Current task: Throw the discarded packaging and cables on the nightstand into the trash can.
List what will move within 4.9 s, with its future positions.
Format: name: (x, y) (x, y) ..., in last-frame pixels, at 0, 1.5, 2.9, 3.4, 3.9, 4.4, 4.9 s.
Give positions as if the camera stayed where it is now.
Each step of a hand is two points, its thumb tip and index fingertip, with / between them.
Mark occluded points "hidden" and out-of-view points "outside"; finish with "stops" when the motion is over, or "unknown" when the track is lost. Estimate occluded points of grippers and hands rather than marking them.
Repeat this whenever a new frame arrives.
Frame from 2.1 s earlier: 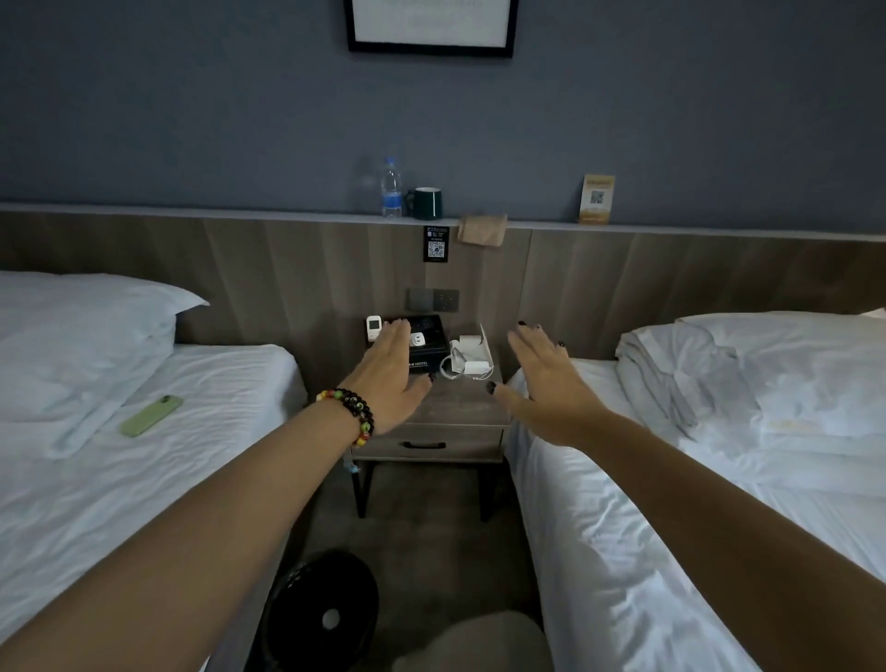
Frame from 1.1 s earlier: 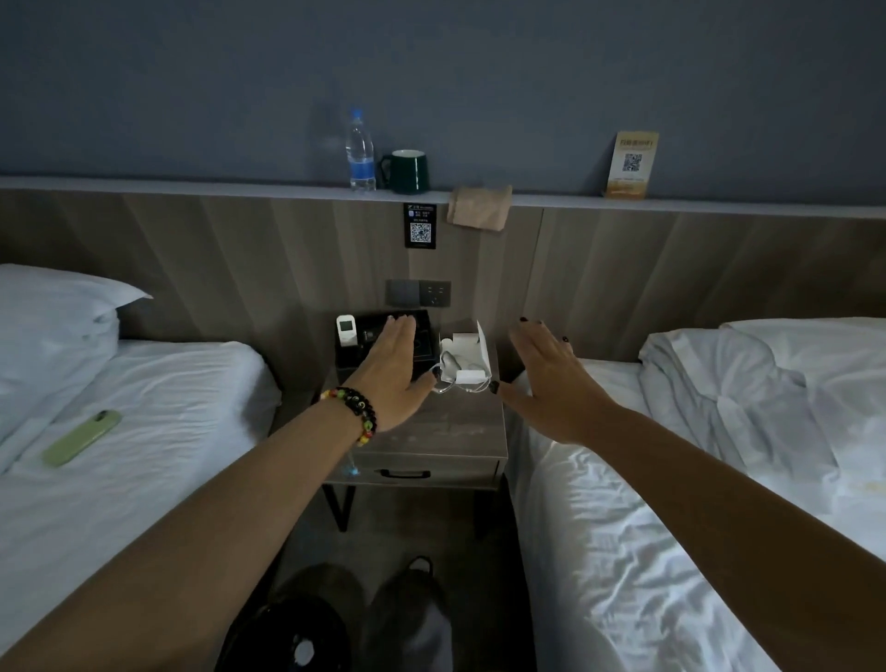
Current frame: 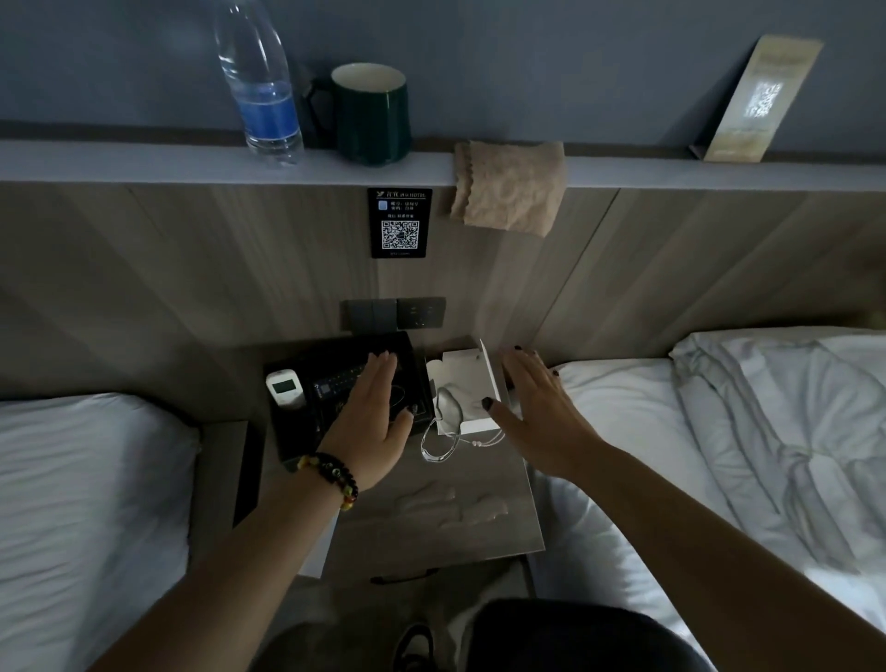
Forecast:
clear gray plastic frame: (442, 425) (442, 425) (434, 436) (436, 437) (456, 442) (447, 512) (411, 489)
white cord lanyard: (480, 439) (480, 439) (480, 439) (480, 439) (480, 439) (480, 439) (462, 445)
left hand: (409, 406)/(391, 349) (430, 410)/(432, 376) (420, 479)/(413, 467) (414, 541)/(428, 535) (425, 583)/(439, 576) (428, 530)/(445, 533) (395, 510)/(402, 509)
right hand: (485, 400)/(500, 354) (459, 376)/(459, 345) (451, 458)/(442, 451) (454, 465)/(451, 460) (473, 476)/(472, 472) (486, 518)/(473, 513) (467, 453)/(465, 444)

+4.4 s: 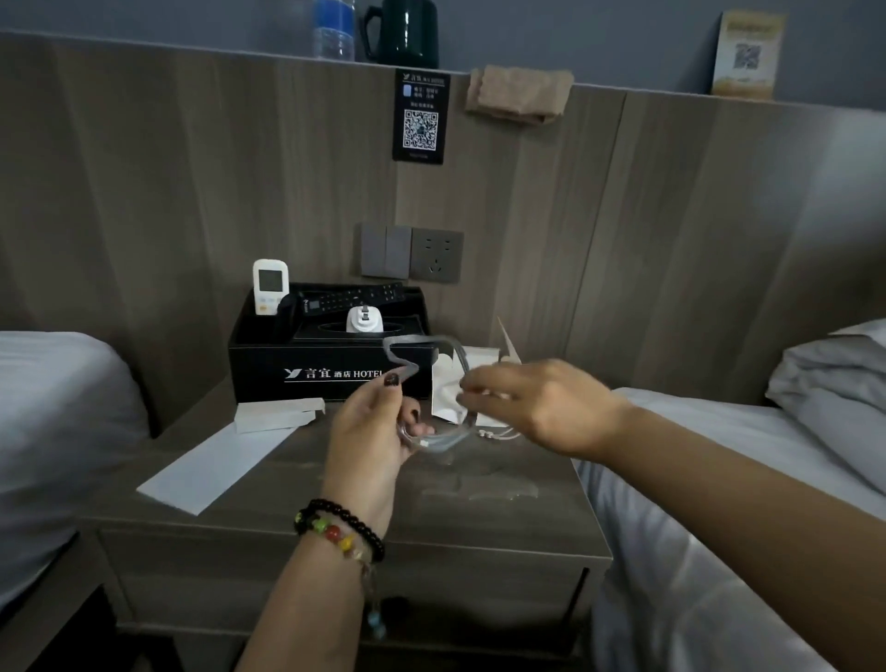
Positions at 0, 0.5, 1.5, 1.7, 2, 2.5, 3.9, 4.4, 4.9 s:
clear gray plastic frame: (429, 392) (381, 363) (383, 374) (370, 376) (333, 364) (193, 299) outside outside outside
white cord lanyard: (498, 435) (474, 432) (501, 426) (488, 417) (516, 336) (344, 347) outside outside outside
left hand: (391, 383)/(417, 385) (351, 379)/(361, 361) (369, 396)/(377, 367) (358, 399)/(366, 373) (344, 399)/(353, 371) (259, 387)/(273, 339) outside outside outside
right hand: (490, 386)/(469, 385) (477, 412)/(476, 410) (514, 427)/(493, 421) (503, 407)/(489, 411) (505, 302)/(493, 299) (371, 305)/(360, 285) outside outside outside

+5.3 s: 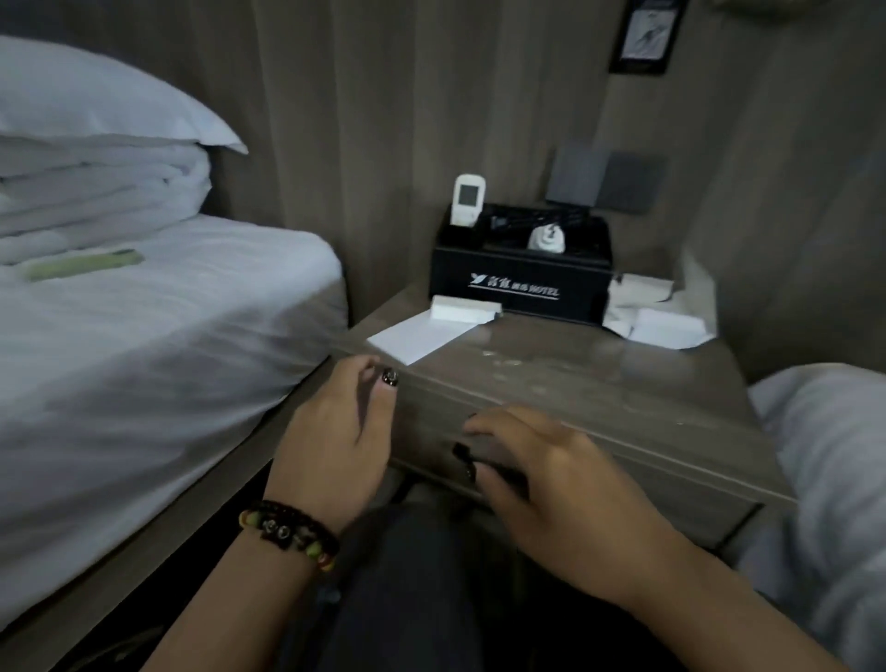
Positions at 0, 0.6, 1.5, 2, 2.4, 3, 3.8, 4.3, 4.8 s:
second white cord lanyard: hidden hidden (649, 286) (594, 267) (567, 300) (521, 293) (484, 333) hidden hidden
left hand: (387, 378)/(383, 354) (554, 314)/(549, 297) (553, 302)/(556, 294) (552, 299)/(512, 239) (541, 298)/(558, 297) (482, 278)/(498, 298) (471, 308)/(491, 313) (418, 295)/(433, 303) (392, 291)/(404, 304)
right hand: (473, 464)/(454, 422) (695, 299)/(691, 285) (647, 242)/(657, 257) (619, 238)/(607, 237) (572, 265)/(567, 270) (552, 317)/(544, 337) (495, 337)/(484, 330) (493, 262)/(487, 260) (448, 314)/(445, 298)

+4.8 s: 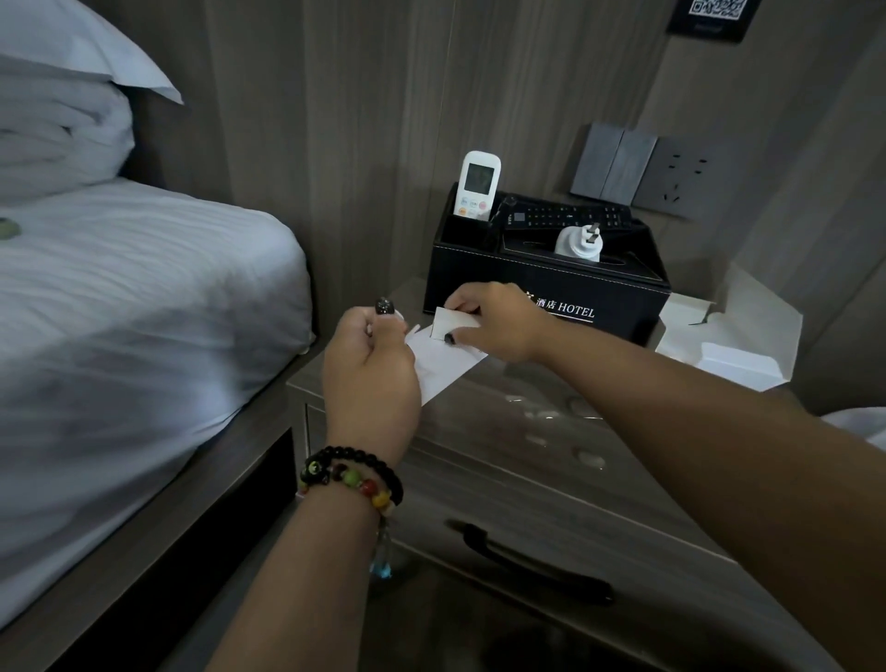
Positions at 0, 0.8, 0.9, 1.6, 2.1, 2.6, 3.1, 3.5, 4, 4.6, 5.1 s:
small narrow white carton: (454, 326) (657, 452) (654, 480) outside outside outside outside stops
folded white paper leaflet: (439, 364) (439, 364) (439, 364) (439, 364) (439, 364) (439, 364) (439, 364) (439, 364) (442, 361) (423, 363) (515, 398)
left hand: (386, 311)/(406, 333) (617, 449)/(583, 537) (669, 550)/(566, 569) outside outside outside outside (162, 658)/(198, 636) (415, 363)/(382, 347) (447, 381)/(386, 353) (468, 421)/(468, 390)
right hand: (453, 337)/(447, 313) (697, 423)/(617, 362) (694, 441)/(612, 382) (285, 619)/(264, 593) outside outside outside (380, 596)/(366, 571) (547, 543)/(524, 532) (619, 552)/(603, 551) (643, 522)/(673, 490)

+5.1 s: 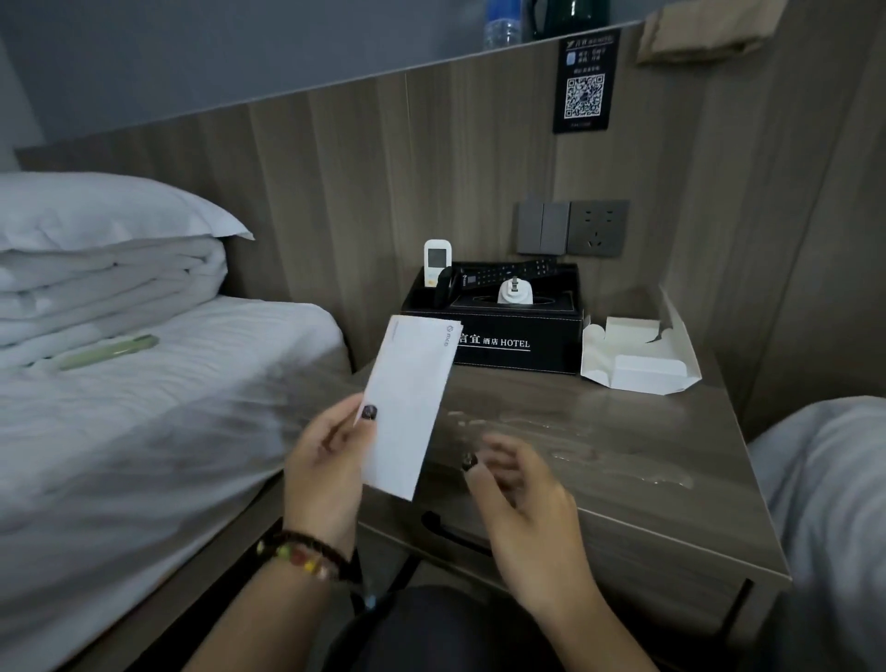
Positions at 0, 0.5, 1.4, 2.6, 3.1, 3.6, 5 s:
folded white paper leaflet: (408, 402) (450, 525) outside hidden hidden hidden hidden
wide white cardboard box with flaps: (640, 352) (640, 352) (640, 352) (640, 352) (640, 352) (642, 352) (663, 248)
left hand: (373, 416)/(374, 398) (458, 625)/(444, 519) outside (314, 452)/(313, 425) (491, 380)/(501, 357) (517, 387)/(536, 373) (617, 364)/(538, 245)
right hand: (463, 465)/(472, 440) (452, 484)/(468, 401) outside/(197, 637) (432, 464)/(424, 418) (665, 367)/(688, 338) (653, 318)/(700, 310) (685, 319)/(684, 286)

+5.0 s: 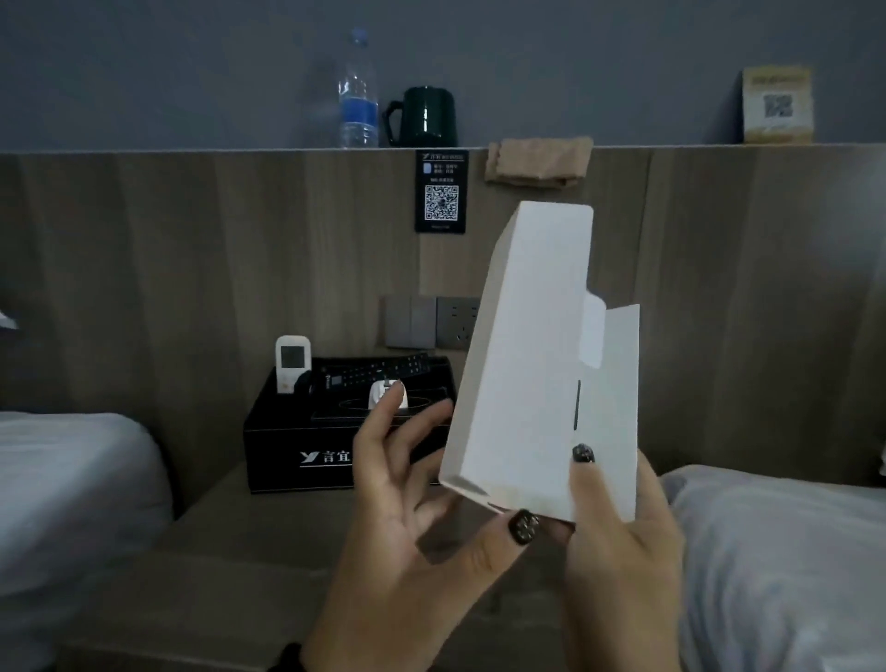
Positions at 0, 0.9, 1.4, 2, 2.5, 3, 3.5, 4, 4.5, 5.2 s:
wide white cardboard box with flaps: (544, 367) (471, 550) (471, 528) (470, 506) (475, 514) (411, 502) (408, 526) (421, 534) (417, 537) (427, 501)
left hand: (546, 564)/(423, 381) (372, 467)/(379, 460) unknown
right hand: (580, 448)/(575, 415) (581, 463)/(544, 436) unknown

